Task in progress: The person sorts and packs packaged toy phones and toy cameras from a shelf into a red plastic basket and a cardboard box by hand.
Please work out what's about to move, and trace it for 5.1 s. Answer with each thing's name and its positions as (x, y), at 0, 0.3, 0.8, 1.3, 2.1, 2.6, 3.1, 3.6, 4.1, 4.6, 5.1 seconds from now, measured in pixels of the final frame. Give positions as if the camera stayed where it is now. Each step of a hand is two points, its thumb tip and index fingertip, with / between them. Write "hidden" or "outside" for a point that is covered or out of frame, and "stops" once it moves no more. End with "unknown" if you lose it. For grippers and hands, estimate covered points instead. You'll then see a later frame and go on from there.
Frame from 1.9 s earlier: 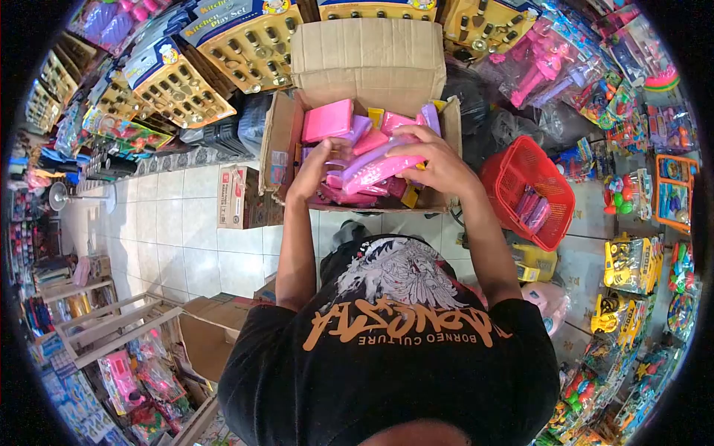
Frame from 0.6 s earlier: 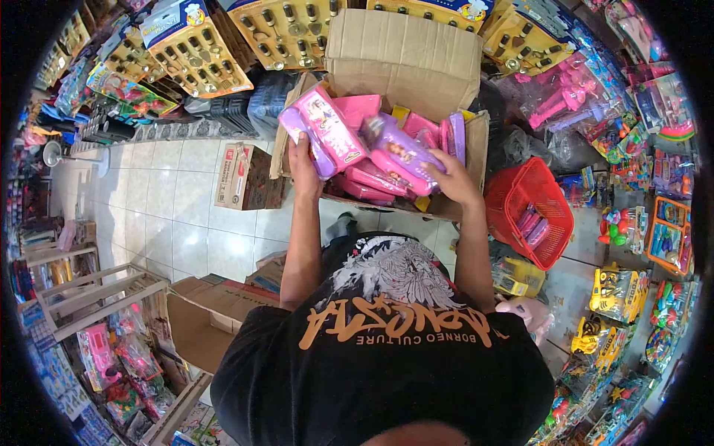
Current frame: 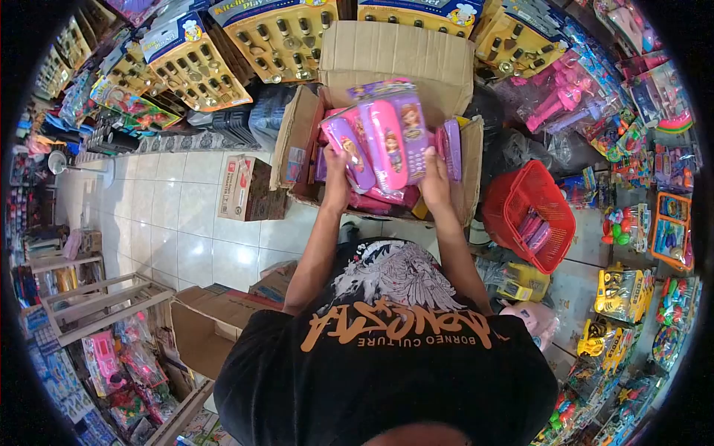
pink toy phone with purple handset: (349, 149) (322, 141) (265, 157) (257, 162) (392, 149) (516, 223) (548, 248) hidden hidden hidden hidden
purple toy phone with pink handset: (395, 140) (353, 147) (296, 148) (291, 155) (420, 160) (520, 230) (545, 256) hidden hidden hidden hidden
pink toy phone with purple handset: (348, 122) (347, 122) (344, 123) (350, 120) (471, 170) (533, 248) (553, 269) (552, 227) (519, 220) (523, 225) (526, 220)
left hand: (342, 150)/(343, 143) (351, 162)/(332, 140) (285, 166)/(276, 151) (282, 172)/(273, 160) (416, 174)/(400, 151) (523, 253)/(511, 216) (549, 262)/(541, 234) (554, 217)/(543, 213) (512, 214)/(504, 212) (519, 213)/(514, 215) (525, 195)/(516, 197)
right hand: (431, 150)/(414, 150) (392, 149)/(386, 137) (347, 142)/(343, 118) (358, 134)/(353, 120) (506, 182)/(493, 178) (546, 259)/(545, 244) (558, 279)/(561, 270) (557, 234)/(561, 233) (531, 223)/(534, 226) (538, 236)/(549, 236) (551, 245)/(552, 242)

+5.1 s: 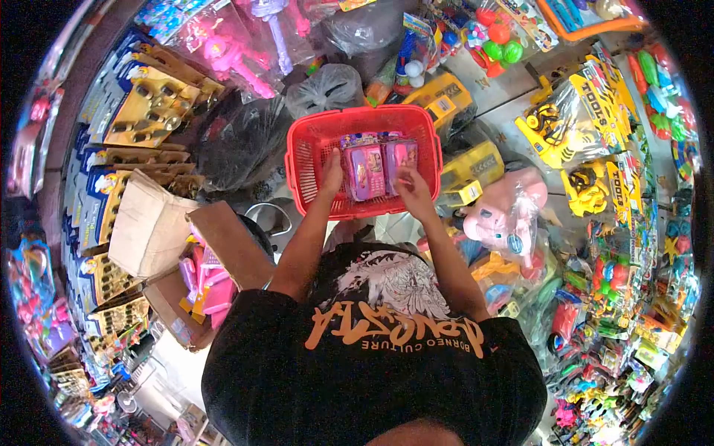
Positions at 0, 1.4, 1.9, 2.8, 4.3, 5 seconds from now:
purple toy phone with pink handset: (188, 270) (188, 270) (188, 270) (183, 275) (170, 313) (169, 311)
pink toy phone with purple handset: hidden hidden hidden hidden (189, 279) (174, 275)
left hand: (334, 150)/(340, 151) (315, 323)/(311, 313) (220, 353)/(228, 341) (174, 292)/(180, 288) (161, 329)/(161, 315) (159, 328)/(159, 313)
right hand: (395, 181)/(399, 171) (351, 315)/(354, 306) (242, 335)/(246, 333) (191, 288)/(184, 263) (204, 297)/(193, 278) (183, 276)/(182, 266)

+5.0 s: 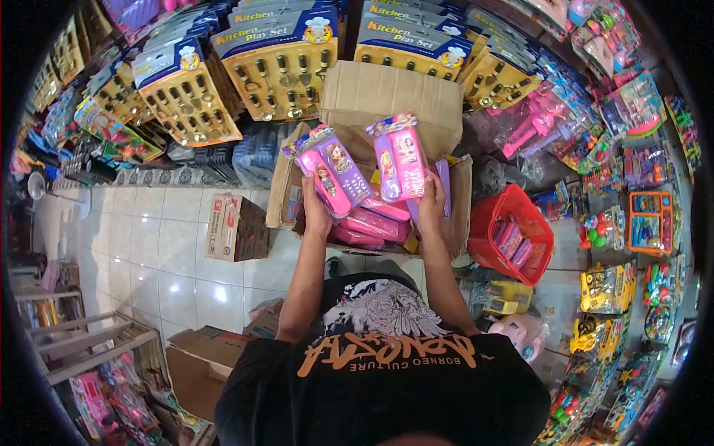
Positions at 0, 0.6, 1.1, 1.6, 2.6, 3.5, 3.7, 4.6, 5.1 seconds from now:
purple toy phone with pink handset: (334, 176) (305, 173) (308, 171) hidden hidden hidden hidden hidden hidden
pink toy phone with purple handset: (399, 164) (341, 184) (344, 182) (346, 193) (376, 199) (520, 301) (521, 286) hidden hidden
purple toy phone with pink handset: (444, 186) (444, 186) (444, 186) (423, 189) (417, 215) (524, 315) (527, 300) (517, 228) (507, 229)
left hand: (309, 173)/(320, 163) (320, 181)/(333, 173) (311, 175)/(334, 166) (313, 181)/(337, 173) (370, 196)/(388, 191) (525, 287)/(519, 290) (530, 271)/(521, 273) (519, 213)/(510, 215) (508, 211)/(500, 217)
right hand: (429, 178)/(423, 170) (383, 185)/(378, 183) (400, 200)/(420, 184) (431, 190)/(432, 178) (433, 245)/(452, 213) (527, 331)/(540, 311) (537, 304)/(537, 294) (528, 223)/(518, 222) (514, 224)/(506, 225)

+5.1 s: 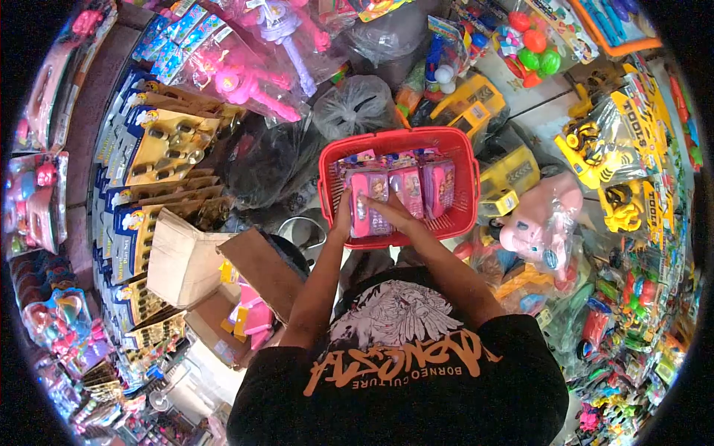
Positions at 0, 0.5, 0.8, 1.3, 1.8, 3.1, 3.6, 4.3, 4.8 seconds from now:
left hand: (347, 187)/(357, 186) (335, 182)/(346, 175) (342, 185)/(347, 186) (374, 196)/(340, 185) (382, 202)/(340, 186) (373, 233)/(367, 221) (361, 284)/(358, 281) (347, 311)/(342, 305) (320, 353)/(323, 343)
right hand: (362, 200)/(374, 186) (356, 196)/(378, 177) (356, 197)/(383, 176) (382, 199)/(384, 180) (392, 212)/(403, 181) (403, 244)/(402, 235) (429, 288)/(429, 286) (410, 305)/(409, 299) (380, 320)/(381, 314)

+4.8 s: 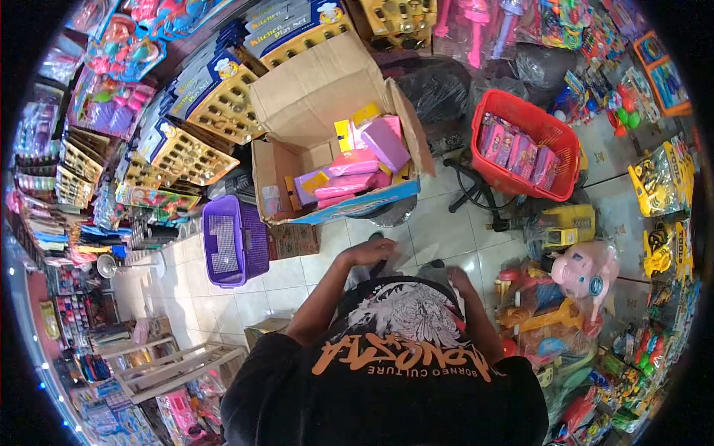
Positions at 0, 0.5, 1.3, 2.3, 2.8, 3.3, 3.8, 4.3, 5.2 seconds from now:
pink toy phone with purple handset: (354, 164) (354, 164) (362, 157) (303, 144) (301, 145) (381, 133) (502, 201) (526, 211) hidden
purple toy phone with pink handset: (385, 145) (385, 145) (389, 127) (398, 142) (368, 134) (442, 153) (511, 228) (525, 231) (560, 165)
left hand: (393, 253)/(396, 249) (323, 145)/(329, 141) (351, 170)/(358, 153) (284, 141)/(297, 141) (284, 142)/(293, 140) (352, 123)/(372, 121) (504, 222)/(499, 196) (521, 229)/(521, 210) (564, 162)/(551, 153)
right hand: (444, 270)/(443, 269) (344, 145)/(340, 142) (369, 137)/(381, 121) (385, 155)/(400, 130) (368, 134)/(375, 119) (470, 159)/(466, 146) (535, 241)/(530, 230) (543, 247)/(546, 237) (571, 163)/(568, 161)

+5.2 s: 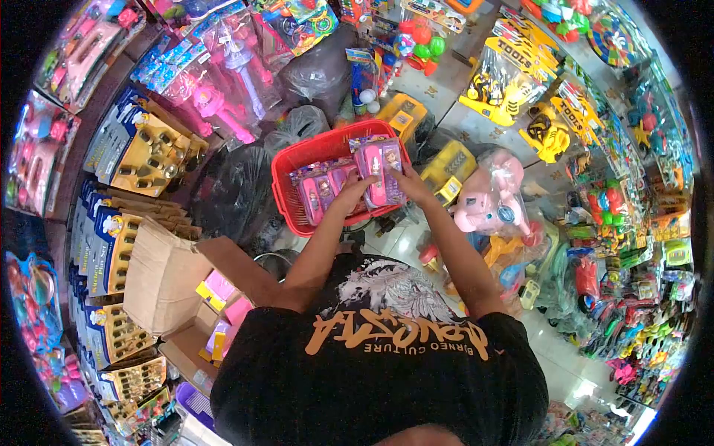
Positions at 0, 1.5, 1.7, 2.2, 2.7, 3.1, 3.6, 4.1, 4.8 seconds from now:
pink toy phone with purple handset: hidden hidden hidden (240, 329) (240, 329) (240, 329) (246, 327) (256, 321) (224, 297)
left hand: (379, 177)/(366, 169) (385, 192)/(355, 169) (381, 187)/(352, 169) (376, 236)/(372, 233) (341, 310)/(337, 308) (314, 347)/(314, 333) (199, 351)/(203, 344) (203, 342)/(204, 335) (182, 344)/(189, 336)
right hand: (388, 169)/(387, 163) (381, 180)/(393, 160) (389, 182)/(400, 165) (389, 282)/(387, 273) (384, 336)/(377, 329) (347, 328)/(344, 319) (216, 368)/(210, 355) (247, 344)/(234, 332) (196, 315)/(199, 309)

